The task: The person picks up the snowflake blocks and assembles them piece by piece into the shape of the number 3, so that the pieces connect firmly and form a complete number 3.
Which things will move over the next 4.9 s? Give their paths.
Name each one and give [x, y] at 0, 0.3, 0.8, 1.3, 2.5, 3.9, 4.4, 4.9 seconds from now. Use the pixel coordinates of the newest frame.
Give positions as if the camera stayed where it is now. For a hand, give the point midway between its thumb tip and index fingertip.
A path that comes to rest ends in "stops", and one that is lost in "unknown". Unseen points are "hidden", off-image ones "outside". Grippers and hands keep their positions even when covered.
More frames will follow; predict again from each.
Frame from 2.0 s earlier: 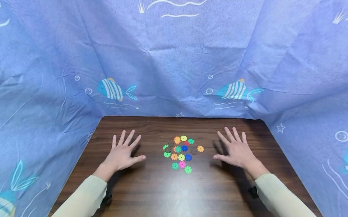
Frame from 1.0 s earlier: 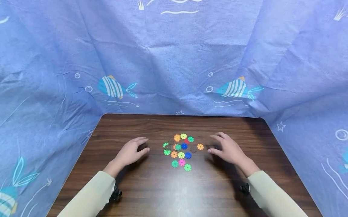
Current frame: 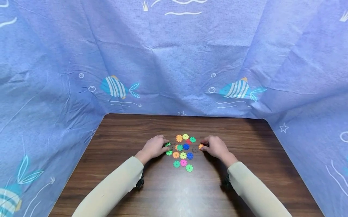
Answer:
brown snowflake block: [171, 148] [170, 146] [169, 144] [177, 135] [179, 136] hidden hidden hidden
orange snowflake block: [201, 146] [201, 147] [201, 145] [190, 134] [183, 136] [181, 135] [175, 133] [177, 134]
left hand: [169, 146] [170, 147] [170, 145] [176, 136] [178, 135] [177, 135] [172, 133] [173, 134]
right hand: [202, 147] [202, 148] [201, 143] [189, 133] [184, 138] [184, 139] [191, 139] [193, 138]

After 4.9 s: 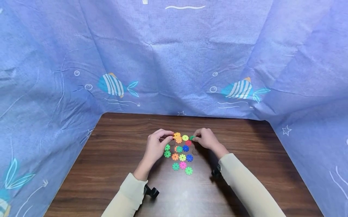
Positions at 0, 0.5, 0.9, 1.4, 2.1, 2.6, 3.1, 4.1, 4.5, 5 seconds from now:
brown snowflake block: hidden [174, 137] [174, 138] hidden hidden hidden hidden [168, 147] hidden hidden
orange snowflake block: [177, 136] [178, 137] [178, 137] [179, 137] [179, 140] [173, 140] [166, 140] [170, 143] [171, 142] [173, 143]
green snowflake block: [192, 138] [186, 133] [184, 134] [185, 136] [185, 136] [181, 140] [169, 133] [172, 137] [174, 136] [176, 137]
left hand: [173, 135] [174, 135] [174, 135] [176, 137] [178, 139] [181, 142] [168, 134] [171, 138] [173, 137] [175, 138]
right hand: [193, 139] [186, 134] [185, 135] [185, 136] [186, 138] [184, 140] [185, 134] [186, 132] [184, 134] [183, 136]

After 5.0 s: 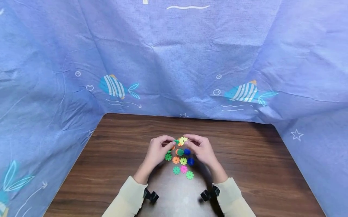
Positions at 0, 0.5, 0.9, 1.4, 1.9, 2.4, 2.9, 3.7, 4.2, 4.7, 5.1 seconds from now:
brown snowflake block: hidden hidden hidden hidden [168, 151] [167, 151] [170, 153] hidden hidden [176, 163] [176, 166]
orange snowflake block: [173, 148] hidden hidden hidden [170, 149] [167, 146] [170, 148] [169, 149] [169, 151] [177, 158] [175, 161]
green snowflake block: [177, 142] [177, 144] [176, 143] [174, 142] [173, 141] [169, 138] [170, 141] [173, 142] [175, 146] [178, 153] [175, 155]
yellow snowflake block: [183, 140] [183, 143] [183, 145] [182, 146] [177, 140] [172, 134] [172, 136] [177, 141] [178, 143] [179, 147] [177, 150]
yellow snowflake block: [187, 139] [187, 139] [187, 139] [187, 139] [187, 139] [186, 141] [187, 141] [185, 138] [183, 140] [182, 143] [180, 145]
left hand: [176, 142] [177, 144] [179, 145] [179, 146] [173, 141] [167, 137] [168, 139] [172, 140] [175, 142] [179, 145] [178, 146]

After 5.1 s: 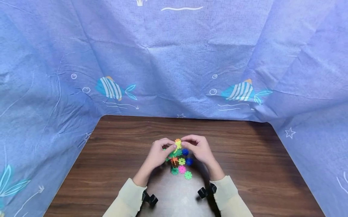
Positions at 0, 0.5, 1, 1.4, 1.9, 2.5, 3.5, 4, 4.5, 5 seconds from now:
brown snowflake block: [175, 166] [167, 160] [166, 160] [167, 160] [172, 160] [172, 159] [171, 158] [171, 158] [172, 153] [171, 157]
orange snowflake block: [174, 162] [167, 156] [166, 156] [167, 156] [169, 155] [169, 155] [172, 158] [168, 155] [168, 151] [167, 154]
green snowflake block: [173, 155] [165, 150] [165, 150] [165, 149] [167, 150] [168, 151] [166, 150] [165, 150] stops
yellow snowflake block: [176, 150] [167, 145] [166, 144] [165, 144] [168, 145] [170, 147] [167, 146] [165, 145] [161, 142] [162, 144]
yellow snowflake block: [178, 145] [169, 139] [168, 139] [168, 139] [170, 140] [173, 141] [174, 143] [167, 140] [161, 136] [163, 139]
red snowflake block: [188, 148] [188, 148] [188, 147] [189, 146] [184, 133] [180, 139] [179, 141] [170, 136] [164, 131] [167, 133]
left hand: [176, 146] [166, 141] [167, 139] [167, 139] [168, 141] [171, 142] [175, 143] [167, 138] [159, 135] [163, 137]
right hand: [181, 143] [186, 143] [187, 148] [189, 147] [184, 133] [180, 140] [178, 142] [183, 143] [184, 153] [186, 148]

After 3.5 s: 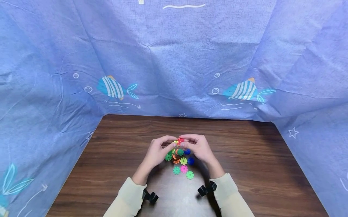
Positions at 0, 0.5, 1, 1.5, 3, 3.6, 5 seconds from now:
brown snowflake block: [173, 158] [172, 157] [174, 153] [173, 156] [176, 165] [178, 168] [182, 163]
orange snowflake block: [174, 157] [170, 154] [170, 150] [169, 153] [172, 161] [174, 164] [176, 161]
green snowflake block: [167, 150] [166, 150] [165, 146] [165, 149] [168, 157] [169, 161] [170, 158]
yellow snowflake block: [169, 145] [167, 145] [163, 141] [164, 144] [169, 151] hidden [167, 154]
yellow snowflake block: [176, 143] [168, 139] [162, 136] [165, 138] [171, 147] [169, 154] [165, 149]
red snowflake block: [181, 140] [172, 136] [165, 130] [168, 133] [175, 143] [173, 149] [165, 144]
blue snowflake block: [188, 152] [188, 152] [187, 152] [188, 147] [179, 139] [176, 144] [167, 138]
left hand: [176, 142] [168, 138] [161, 134] [164, 136] [172, 144] [175, 145] [166, 141]
right hand: [180, 142] [185, 142] [186, 153] [188, 148] [180, 140] [180, 143] [193, 148]

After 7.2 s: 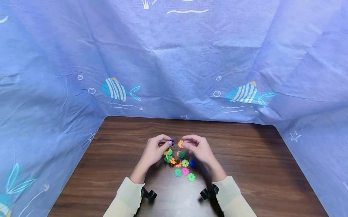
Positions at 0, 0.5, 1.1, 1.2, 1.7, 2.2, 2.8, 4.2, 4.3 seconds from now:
brown snowflake block: [177, 162] [177, 162] [177, 163] [177, 163] [178, 164] [177, 168] [179, 169] stops
orange snowflake block: [172, 161] [172, 160] [172, 161] [172, 161] [174, 162] [173, 165] [175, 167] [174, 170] [174, 169]
green snowflake block: [168, 158] [166, 157] [167, 158] [167, 158] [169, 159] [168, 162] [169, 164] [168, 168] [168, 168]
yellow snowflake block: hidden [164, 154] [165, 155] [165, 155] [166, 156] [166, 158] [168, 160] [165, 165] [164, 164]
yellow snowflake block: [166, 153] [162, 149] [162, 151] [163, 150] [164, 152] [165, 153] [167, 155] [162, 160] [161, 160]
red snowflake block: hidden [164, 144] [165, 146] [165, 145] [166, 147] [168, 149] [170, 150] hidden hidden
blue snowflake block: [171, 142] [166, 139] [166, 140] [167, 140] [168, 141] [171, 143] [173, 145] [164, 152] [163, 152]
brown snowflake block: [176, 142] [170, 137] [171, 139] [171, 139] [173, 140] [176, 142] [178, 143] [167, 148] [166, 147]
orange snowflake block: [181, 144] [180, 144] [181, 145] [181, 143] [182, 137] [183, 139] [182, 141] [171, 144] [170, 143]
left hand: [172, 143] [165, 138] [165, 139] [165, 140] [168, 141] [171, 142] [174, 144] [170, 144] [169, 143]

